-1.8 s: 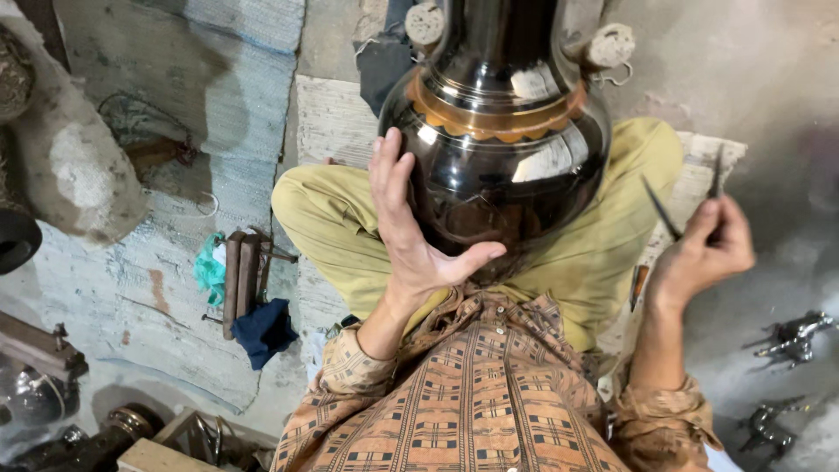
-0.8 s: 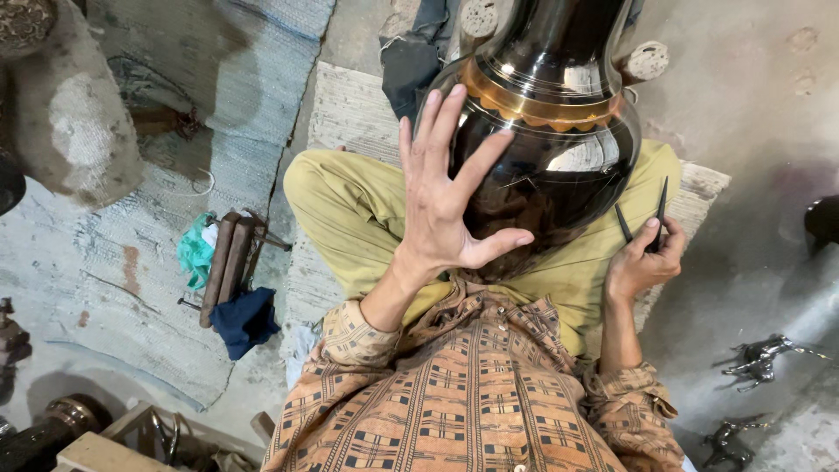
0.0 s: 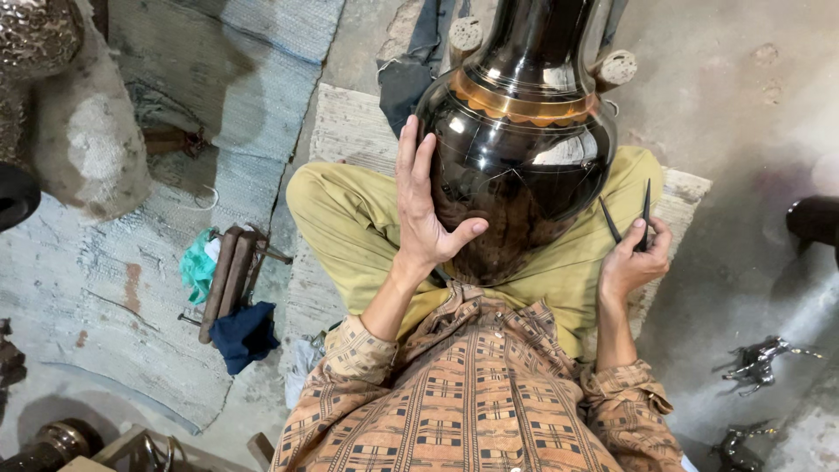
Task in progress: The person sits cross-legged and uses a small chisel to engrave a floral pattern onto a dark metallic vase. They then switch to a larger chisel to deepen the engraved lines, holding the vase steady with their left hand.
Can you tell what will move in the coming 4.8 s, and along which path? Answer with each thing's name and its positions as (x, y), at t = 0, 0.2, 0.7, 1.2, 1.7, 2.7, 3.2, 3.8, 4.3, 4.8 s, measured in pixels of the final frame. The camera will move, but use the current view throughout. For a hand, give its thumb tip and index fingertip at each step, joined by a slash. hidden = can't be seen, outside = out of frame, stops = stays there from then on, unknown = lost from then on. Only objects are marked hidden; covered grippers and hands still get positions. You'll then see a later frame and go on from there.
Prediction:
left hand: (488, 225)/(426, 133) (489, 223)/(428, 133) (490, 223)/(431, 135) (484, 228)/(425, 139) (488, 228)/(428, 138) (556, 226)/(536, 149) (571, 212)/(559, 145) (572, 209)/(559, 149) (572, 209)/(559, 146) (553, 214)/(515, 144)

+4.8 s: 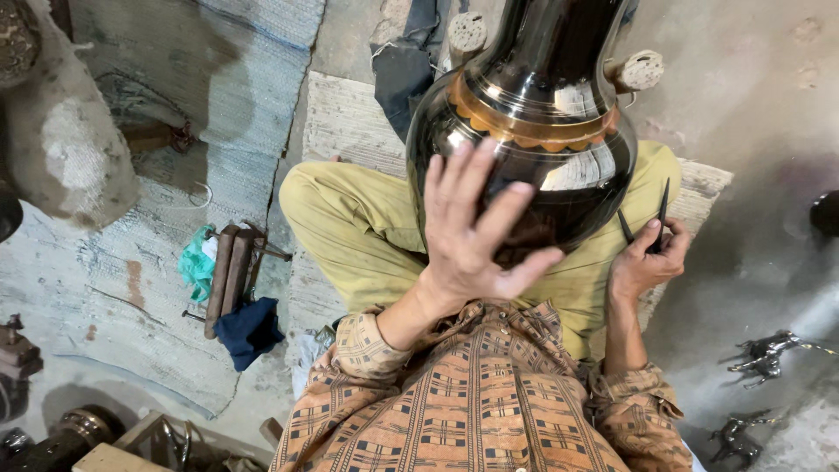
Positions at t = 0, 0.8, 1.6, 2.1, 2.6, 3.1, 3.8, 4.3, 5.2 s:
left hand: (562, 249)/(524, 178) (495, 250)/(416, 154) (371, 169)/(343, 146) (381, 174)/(357, 153) (380, 173)/(358, 151) (377, 170)/(356, 150) stops

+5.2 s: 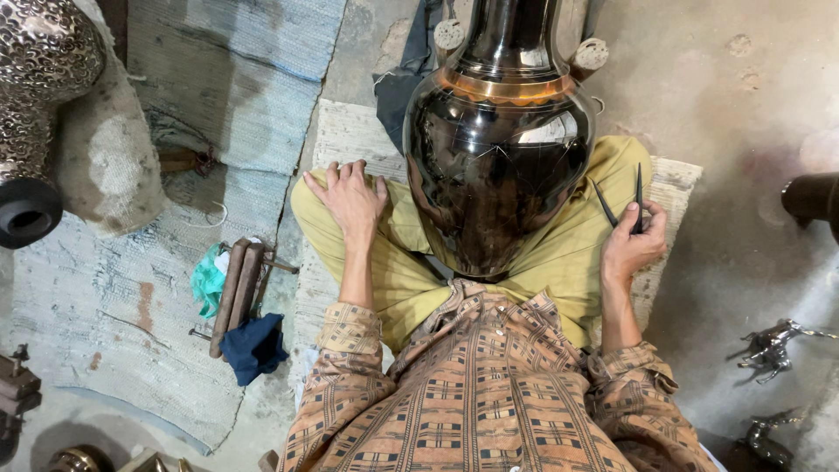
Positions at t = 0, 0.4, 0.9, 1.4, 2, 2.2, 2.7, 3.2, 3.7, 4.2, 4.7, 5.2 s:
dark metallic vase with gold band: (501, 125) (501, 125) (501, 125) (501, 125) (501, 125) (501, 125) (493, 123) (501, 126) (512, 132) (476, 107) stops
black metal divider compass: (627, 212) (627, 213) (627, 214) (629, 218) (622, 221) (640, 202) (614, 130) (619, 198) (653, 208) (637, 197) (597, 212) (595, 215)
left hand: (378, 178)/(359, 163) (378, 178)/(359, 163) (379, 179)/(358, 164) (381, 180)/(361, 165) (374, 184)/(357, 170) (388, 180)/(373, 171) (416, 177)/(396, 132) (398, 131)/(435, 118) (403, 137)/(422, 127) (512, 203)/(463, 148) (532, 199)/(466, 126) (533, 196)/(465, 127)
right hand: (637, 200)/(642, 201) (637, 201)/(642, 203) (636, 203)/(643, 204) (639, 203)/(645, 206) (632, 209)/(642, 210) (639, 205)/(639, 204) (610, 124)/(594, 131) (605, 194)/(594, 202) (646, 205)/(622, 203) (609, 208)/(671, 143) (574, 229)/(601, 174) (575, 234)/(598, 180)

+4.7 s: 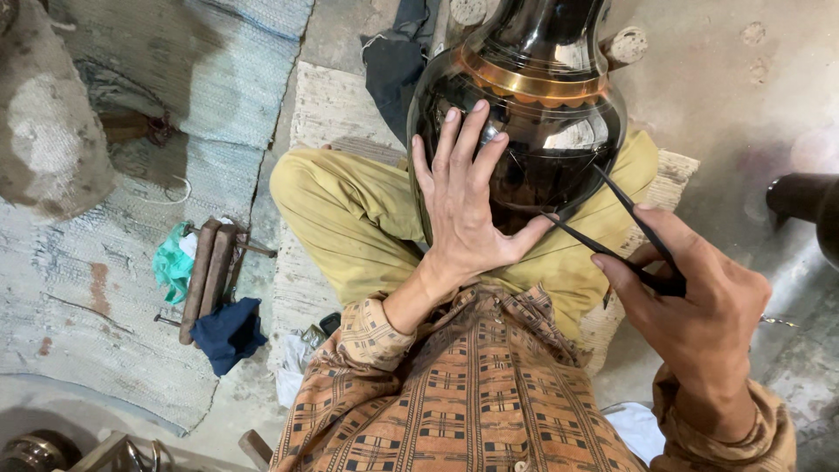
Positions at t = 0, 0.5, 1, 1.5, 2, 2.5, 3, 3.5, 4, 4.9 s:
black metal divider compass: (633, 244) (631, 247) (653, 277) (629, 255) (622, 260) (616, 261) (612, 257) (602, 222) (585, 204) (629, 225)
left hand: (556, 215)/(500, 133) (558, 212)/(497, 132) (558, 212)/(494, 132) (559, 213)/(499, 133) (556, 211)/(496, 135) (559, 214)/(495, 134) (557, 215)/(495, 135) (548, 216)/(476, 135) (550, 219)/(479, 137) (543, 221)/(539, 198)
right hand: (601, 256)/(646, 205) (602, 262)/(642, 212) (621, 279)/(674, 231) (643, 250)/(650, 232) (597, 262)/(634, 229) (597, 265)/(628, 230) (595, 266)/(625, 226) (588, 250)/(584, 195) (585, 233)/(558, 180) (593, 249)/(621, 177)

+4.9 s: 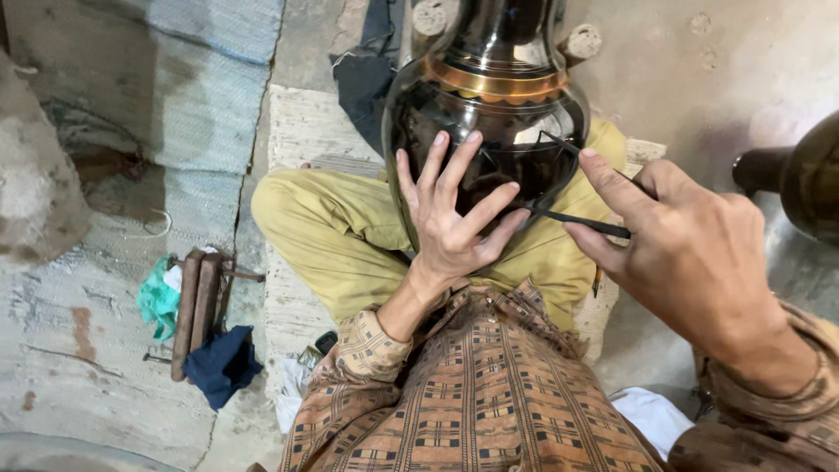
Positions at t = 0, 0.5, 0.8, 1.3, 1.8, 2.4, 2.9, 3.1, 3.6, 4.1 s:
black metal divider compass: (603, 203) (596, 216) (597, 218) (595, 223) (591, 233) (587, 233) (589, 218) (572, 201) (560, 190) (573, 190)
left hand: (523, 212)/(515, 189) (519, 210)/(524, 207) (518, 209)/(524, 209) (521, 208)/(495, 173) (522, 211)/(482, 173) (524, 208)/(485, 169) (523, 208)/(472, 164) (519, 208)/(450, 160) (524, 209)/(457, 158) (523, 207)/(462, 155)
right hand: (573, 232)/(589, 158) (568, 245)/(605, 174) (566, 244)/(605, 174) (567, 247)/(604, 180) (565, 250)/(602, 196) (564, 251)/(599, 197) (560, 239)/(573, 179) (561, 237)/(547, 178) (558, 224)/(530, 170) (567, 226)/(552, 158)

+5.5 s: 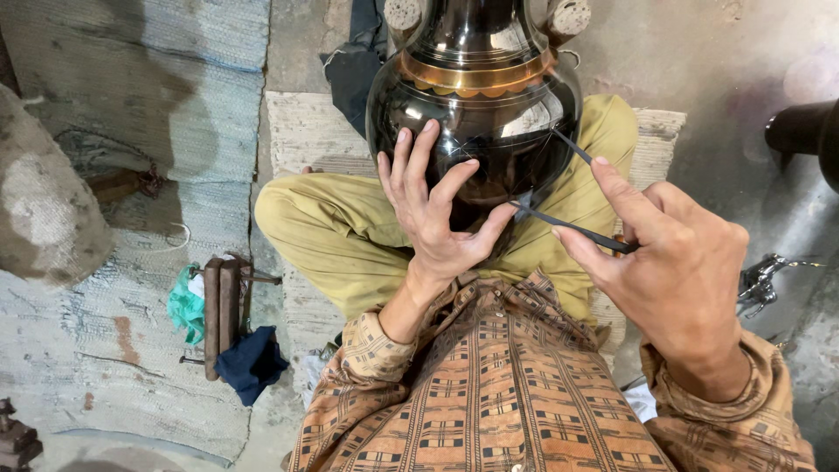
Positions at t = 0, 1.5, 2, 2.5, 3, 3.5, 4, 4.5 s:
black metal divider compass: (593, 210) (597, 226) (596, 232) (583, 222) (584, 207) hidden hidden hidden
left hand: (514, 202)/(473, 161) (523, 199)/(460, 137) (528, 200)/(461, 141) (528, 210)/(464, 144) (524, 198)/(452, 134) (537, 199)/(517, 144) (528, 214)/(538, 204) (522, 204)/(542, 195)
right hand: (559, 238)/(597, 162) (569, 239)/(611, 199) (572, 239)/(609, 204) (565, 245)/(593, 192) (563, 238)/(587, 175) (560, 216)/(541, 179) (521, 248)/(468, 223) (508, 304)/(499, 263)

